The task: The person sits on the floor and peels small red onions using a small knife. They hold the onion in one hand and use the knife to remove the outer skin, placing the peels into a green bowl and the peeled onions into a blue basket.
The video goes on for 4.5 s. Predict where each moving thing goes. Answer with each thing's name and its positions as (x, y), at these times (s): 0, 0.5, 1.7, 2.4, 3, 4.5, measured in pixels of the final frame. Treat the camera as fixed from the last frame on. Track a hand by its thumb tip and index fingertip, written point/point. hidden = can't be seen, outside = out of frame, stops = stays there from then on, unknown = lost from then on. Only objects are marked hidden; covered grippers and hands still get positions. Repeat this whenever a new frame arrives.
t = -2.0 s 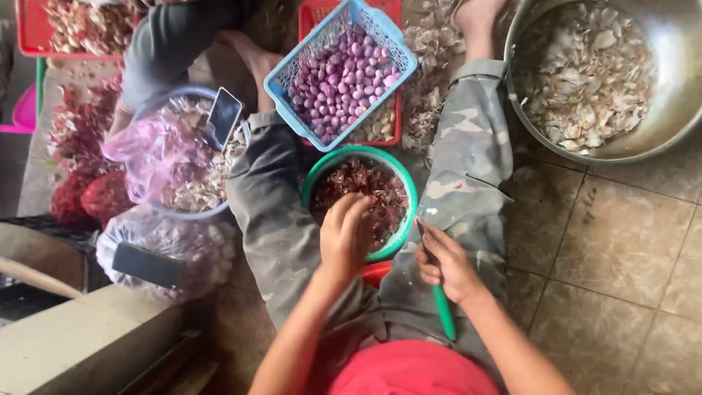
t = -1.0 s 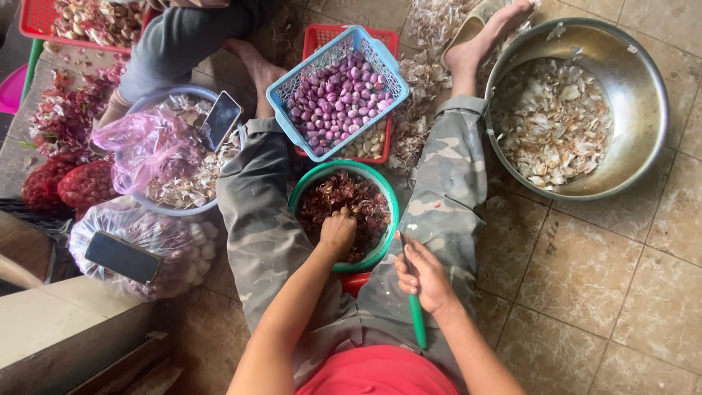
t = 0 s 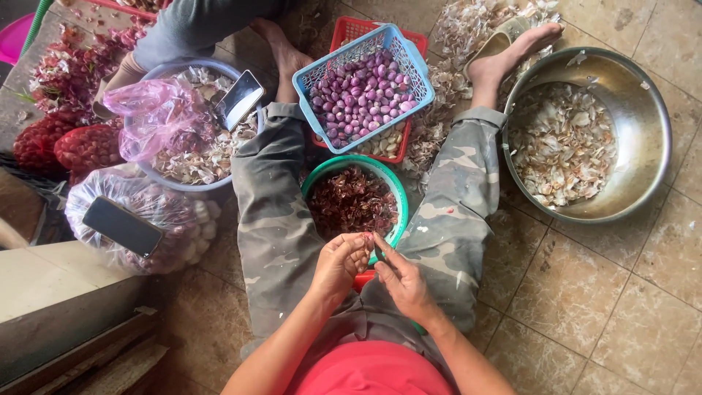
small knife with green handle: (396, 285) (408, 286) (400, 305) (405, 306) (399, 305) (407, 308)
small red onion: (369, 237) (370, 241) (370, 253) (361, 249) (371, 255) (367, 256)
left hand: (361, 240)/(363, 238) (364, 241)/(373, 235) (373, 262)/(366, 258) (359, 253)/(356, 242) (370, 262)/(366, 258) (359, 258)/(361, 250)

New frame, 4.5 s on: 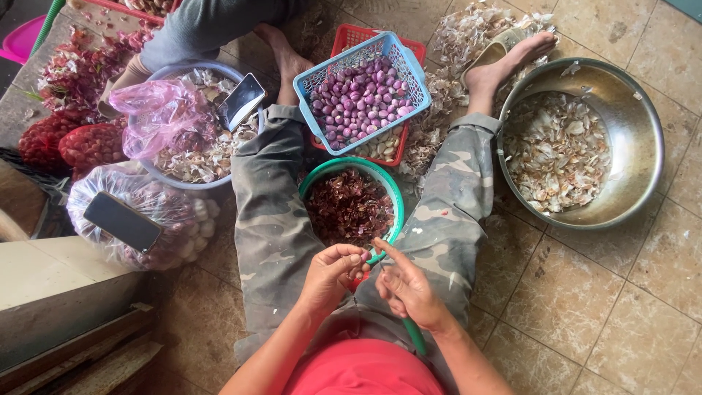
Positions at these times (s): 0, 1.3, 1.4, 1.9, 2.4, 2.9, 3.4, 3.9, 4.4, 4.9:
small knife with green handle: (401, 308) (394, 311) (393, 311) (394, 312) (391, 311) (390, 307) (398, 296) (397, 290) (390, 316) (387, 321)
small red onion: hidden hidden hidden hidden hidden hidden hidden (357, 219) (361, 254) (364, 260)
left hand: (355, 260)/(357, 252) (355, 265)/(352, 246) (355, 266)/(351, 245) (354, 258)/(351, 246) (355, 260)/(352, 244) (357, 256)/(355, 246) (342, 175)/(337, 166) (353, 226)/(349, 206) (359, 268)/(355, 255) (359, 274)/(357, 266)
right hand: (384, 275)/(376, 239) (379, 281)/(368, 256) (380, 278)/(369, 255) (382, 276)/(373, 251) (375, 274)/(364, 244) (375, 270)/(366, 245) (387, 254)/(382, 234) (391, 247)/(381, 225) (369, 284)/(361, 247) (369, 287)/(357, 255)

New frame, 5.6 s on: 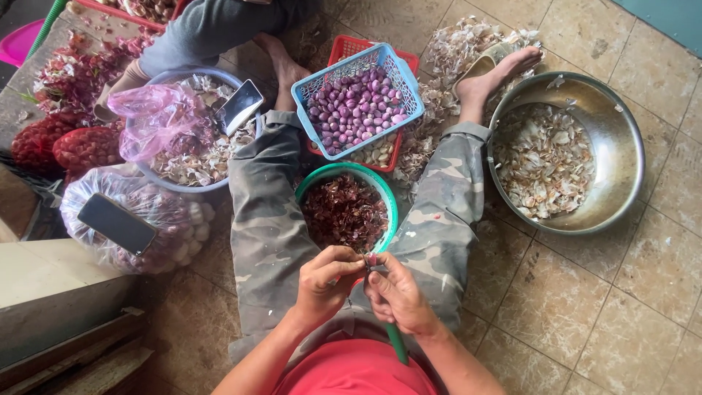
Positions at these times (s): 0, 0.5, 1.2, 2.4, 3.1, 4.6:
small knife with green handle: (385, 313) (386, 305) (393, 309) (387, 319) (389, 315) (402, 298)
small red onion: (370, 261) (369, 253) (358, 258) (355, 263) (357, 257) (353, 241)
left hand: (362, 275)/(362, 265) (362, 261)/(365, 246) (355, 265)/(354, 251) (356, 274)/(351, 259) (349, 262)/(352, 249) (352, 242)/(351, 227)
right hand: (374, 277)/(366, 262) (372, 271)/(368, 256) (379, 281)/(372, 241) (368, 290)/(361, 254) (378, 284)/(367, 258) (396, 257)/(389, 233)

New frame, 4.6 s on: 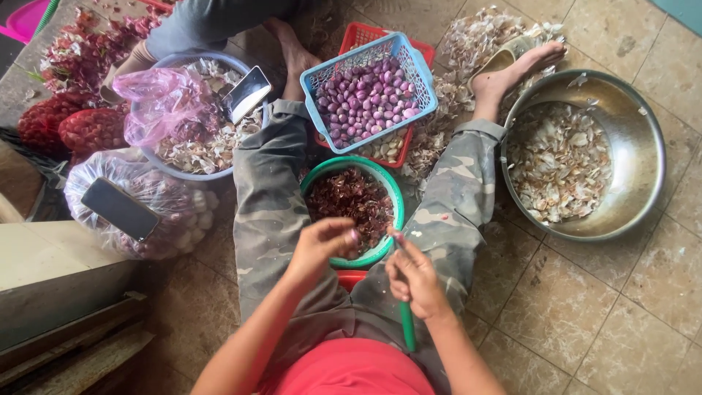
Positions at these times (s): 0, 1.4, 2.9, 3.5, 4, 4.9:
small knife with green handle: (403, 295) (404, 294) (396, 312) (398, 310) (394, 311) (398, 306)
left hand: (354, 237)/(353, 222) (366, 240)/(362, 232) (365, 260)/(365, 253) (363, 256)/(361, 248) (368, 261)/(368, 253) (358, 257)/(364, 242)
right hand: (398, 253)/(392, 229) (407, 249)/(393, 237) (387, 276)/(379, 254) (392, 272)/(381, 248) (380, 281)/(373, 245) (395, 265)/(386, 241)

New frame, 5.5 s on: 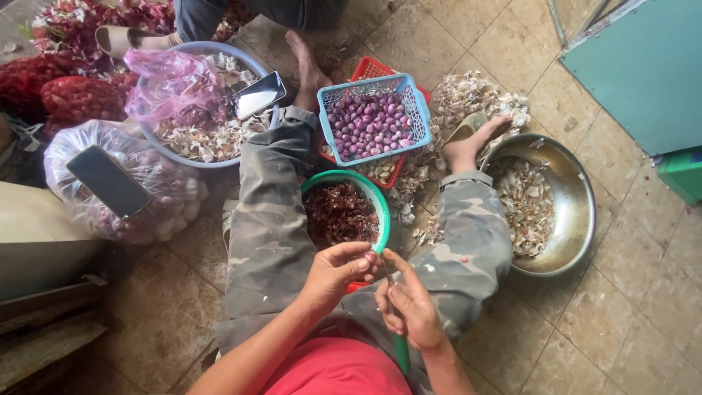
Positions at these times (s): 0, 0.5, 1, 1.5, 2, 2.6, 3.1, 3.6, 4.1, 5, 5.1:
small knife with green handle: (396, 320) (398, 324) (401, 333) (404, 331) (405, 327) stops
small red onion: (371, 258) (370, 265) (372, 267) (377, 266) (379, 265) (379, 264) (388, 262) (386, 271) stops
left hand: (365, 265)/(369, 247) (364, 271)/(365, 259) (366, 274)/(367, 257) (369, 272)/(369, 258) (372, 270)/(374, 256) (373, 269)/(374, 257) (383, 278)/(385, 269) (384, 281)/(382, 268) (384, 282)/(384, 270) (378, 275)/(382, 262) (379, 276)/(384, 264)
right hand: (390, 288)/(384, 251) (389, 289)/(383, 259) (391, 299)/(383, 262) (395, 300)/(389, 263) (395, 297)/(392, 261) (397, 296)/(391, 259) (403, 291)/(392, 263) (400, 298)/(390, 265) (399, 292)/(392, 262) (400, 295)/(392, 262) (398, 300)/(391, 262)

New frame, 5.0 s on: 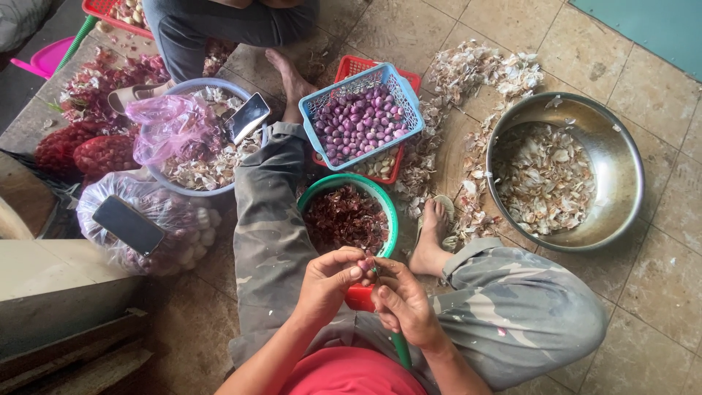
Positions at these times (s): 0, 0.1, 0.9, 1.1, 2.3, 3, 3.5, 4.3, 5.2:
small knife with green handle: (393, 320) (392, 319) (392, 321) (393, 318) (392, 324) (404, 311) (406, 306) stops
left hand: (359, 273)/(361, 258) (360, 274)/(363, 260) (359, 272)/(360, 258) (360, 272)/(359, 259) (356, 267)/(356, 254) (351, 175)/(338, 154) (352, 258)/(354, 259) (353, 269)/(354, 260) (363, 243)/(363, 235)
right hand: (381, 290)/(372, 258) (379, 296)/(371, 257) (382, 291)/(373, 261) (384, 285)/(378, 253) (381, 289)/(372, 256) (403, 267)/(402, 247) (407, 267)/(409, 245) (405, 266)/(407, 245) (398, 268)/(398, 243)

